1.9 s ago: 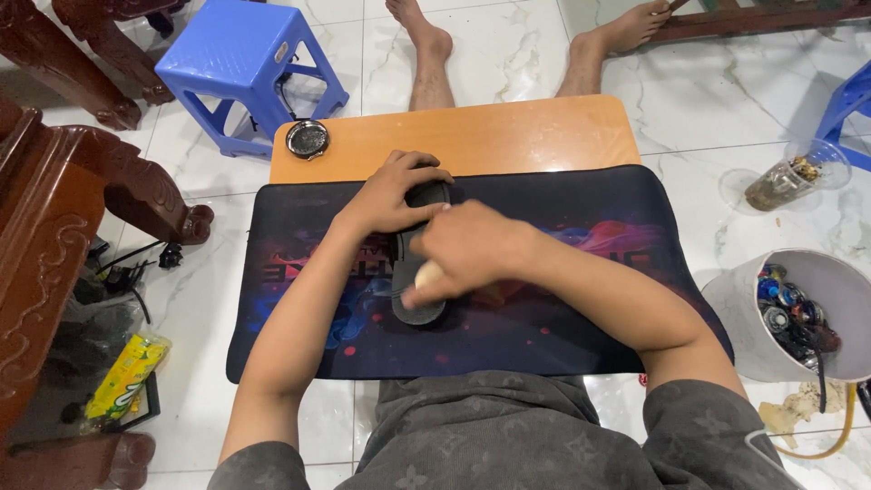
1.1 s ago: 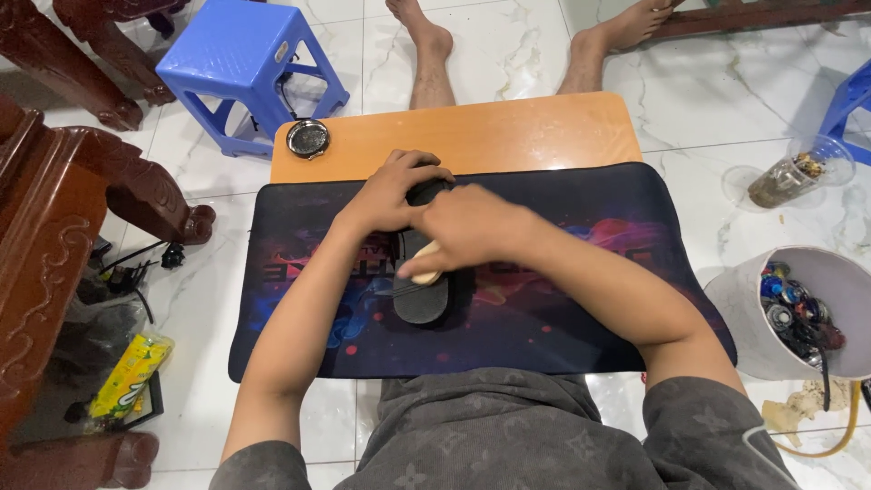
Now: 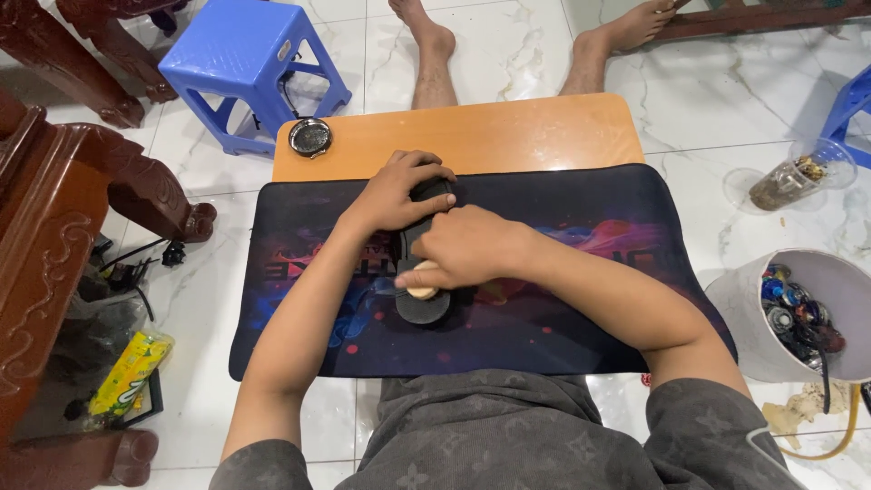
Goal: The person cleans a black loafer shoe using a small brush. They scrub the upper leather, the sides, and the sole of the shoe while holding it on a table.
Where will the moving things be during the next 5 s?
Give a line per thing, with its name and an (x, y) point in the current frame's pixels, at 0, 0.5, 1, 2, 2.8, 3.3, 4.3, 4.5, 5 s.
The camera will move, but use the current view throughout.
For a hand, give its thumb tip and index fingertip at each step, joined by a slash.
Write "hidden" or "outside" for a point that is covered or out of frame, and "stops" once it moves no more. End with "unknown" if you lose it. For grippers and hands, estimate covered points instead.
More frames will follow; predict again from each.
small wooden brush: (423, 282) (437, 261) (435, 273) (415, 271) (403, 304) (398, 305) (440, 197) (436, 221) (438, 199)
left hand: (454, 197)/(453, 176) (451, 196)/(451, 176) (436, 201)/(455, 180) (452, 215)/(461, 191) (456, 204)/(461, 191) (450, 191)/(455, 178) (422, 180)/(448, 167) (427, 185)/(453, 172) (413, 188)/(444, 172)
right hand: (403, 281)/(437, 264) (413, 271)/(440, 239) (413, 296)/(437, 247) (398, 277)/(403, 261) (382, 309)/(384, 287) (380, 315)/(384, 299) (424, 198)/(428, 195) (419, 221)/(435, 220) (424, 204)/(436, 202)

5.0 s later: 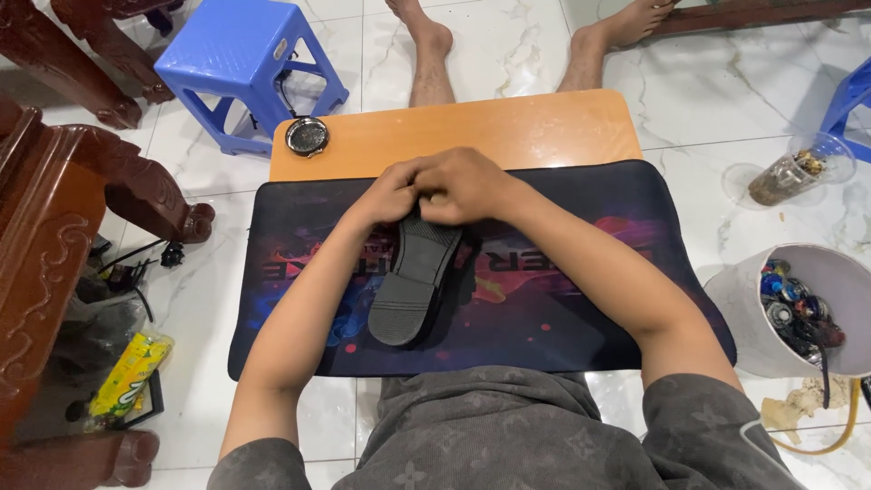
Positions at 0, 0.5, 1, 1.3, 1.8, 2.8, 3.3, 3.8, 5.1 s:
black loafer shoe: (421, 260) (423, 259) (433, 264) (437, 263) (436, 265) stops
small wooden brush: (435, 196) (432, 172) (438, 178) (446, 166) hidden hidden hidden hidden hidden
left hand: (410, 184)/(442, 169) (426, 181)/(437, 163) (411, 229)/(420, 202) (415, 231)/(430, 200) (412, 236)/(431, 200) (412, 235)/(429, 217) (413, 235)/(435, 206) stops
right hand: (421, 200)/(433, 199) (429, 176)/(449, 183) (425, 178)/(449, 183) (435, 166)/(458, 172) (416, 188)/(443, 188) (417, 188)/(438, 196) (433, 177)/(450, 183) (424, 192)/(442, 192) (419, 173)/(450, 182)

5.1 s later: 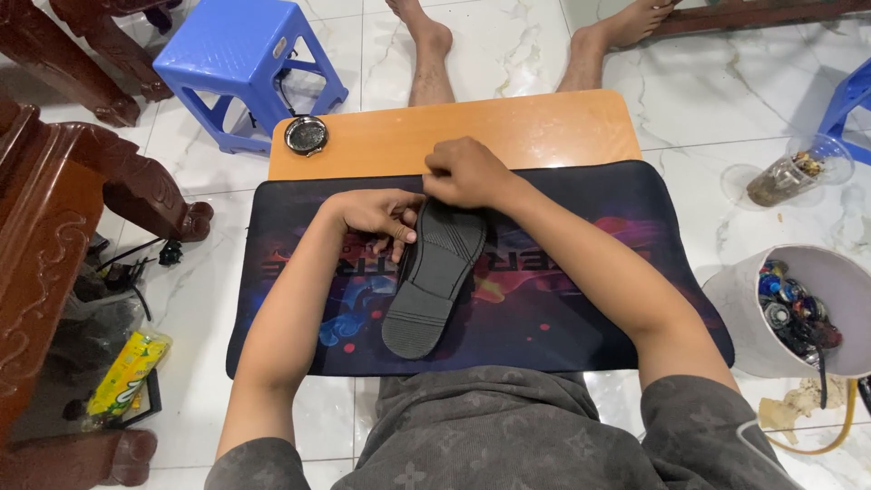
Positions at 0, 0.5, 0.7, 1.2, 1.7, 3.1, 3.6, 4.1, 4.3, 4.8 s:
black loafer shoe: (437, 269) (450, 279) (449, 281) (452, 286) (454, 293) (448, 237) (429, 226) stops
left hand: (411, 237)/(432, 203) (420, 249)/(445, 211) (416, 252)/(439, 218) (420, 254)/(442, 223) (433, 242)/(446, 235) (442, 170)/(451, 159) (428, 158)/(448, 147) (432, 159)/(452, 147) stops
right hand: (418, 173)/(449, 181) (435, 162)/(466, 174) (414, 187)/(450, 195) (416, 184)/(449, 193) (426, 183)/(465, 191) (440, 146)/(475, 155) (439, 147)/(471, 161) (458, 133)/(484, 149) (452, 153)/(477, 158) (453, 145)/(475, 161)

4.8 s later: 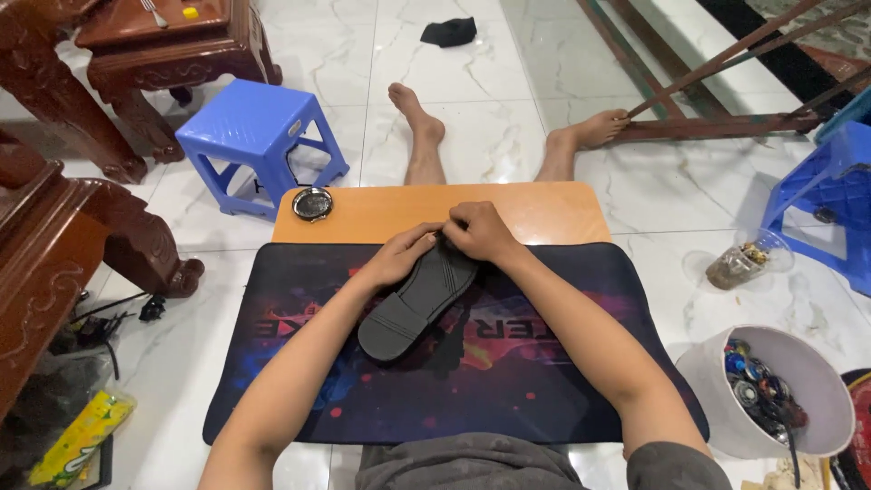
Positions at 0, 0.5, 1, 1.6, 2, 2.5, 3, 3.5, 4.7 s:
right hand: (447, 219)/(466, 233) (441, 218)/(459, 231) (436, 222)/(454, 234) (430, 253)/(436, 257) (433, 254)/(443, 253) (422, 260)/(438, 259) (423, 241)/(442, 246) (430, 226)/(454, 231) (435, 227)/(458, 234)

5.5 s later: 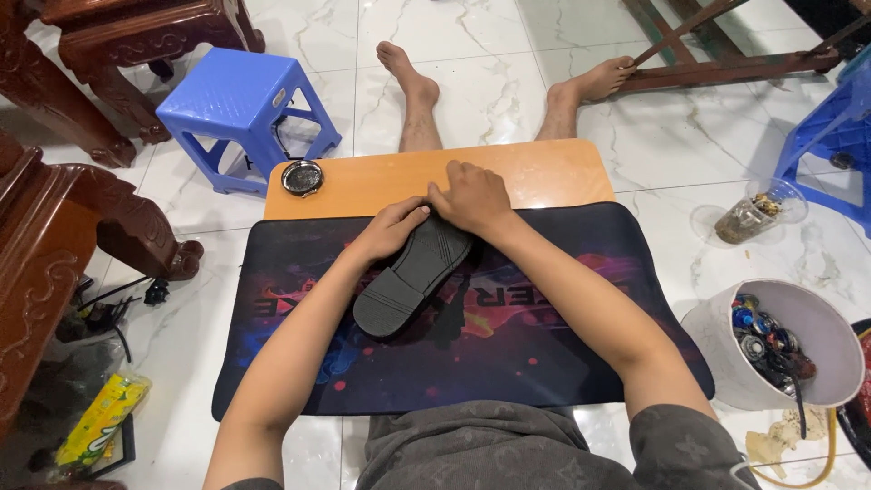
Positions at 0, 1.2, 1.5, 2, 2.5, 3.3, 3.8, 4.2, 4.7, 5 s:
left hand: (423, 207)/(437, 203) (436, 252)/(441, 206) (441, 257)/(447, 217) (448, 243)/(447, 208) (446, 232)/(445, 205) (445, 228)/(444, 204) (444, 228)/(444, 203) (444, 228)/(443, 203) (444, 225)/(445, 201) (439, 217)/(445, 191)
right hand: (431, 181)/(458, 186) (439, 179)/(464, 188) (432, 189)/(458, 196) (440, 177)/(463, 187) (452, 175)/(474, 185) (450, 179)/(474, 185) (444, 186)/(469, 186) (444, 188)/(465, 191) (455, 178)/(480, 183) (448, 175)/(473, 184)

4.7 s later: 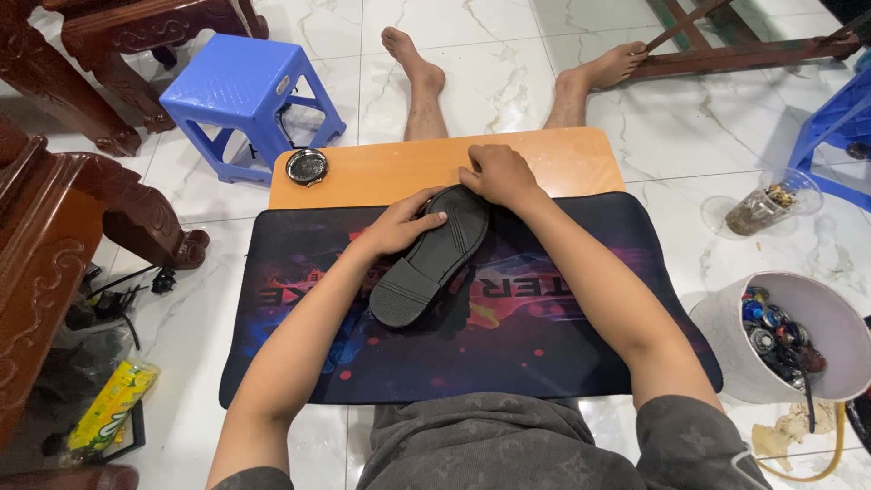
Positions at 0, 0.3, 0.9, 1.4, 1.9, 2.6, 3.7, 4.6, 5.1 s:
left hand: (446, 215)/(447, 192) (441, 208)/(448, 181) (453, 312)/(461, 228) (433, 278)/(458, 211) (434, 279)/(458, 212) (434, 280)/(458, 211) (436, 280)/(458, 212) (450, 259)/(444, 199) (445, 242)/(430, 203)
right hand: (457, 168)/(483, 174) (450, 165)/(476, 175) (462, 168)/(484, 177) (445, 177)/(471, 179) (450, 175)/(475, 180) (448, 177)/(470, 180) (448, 167)/(471, 175) (439, 180)/(466, 183) (434, 178)/(458, 184)

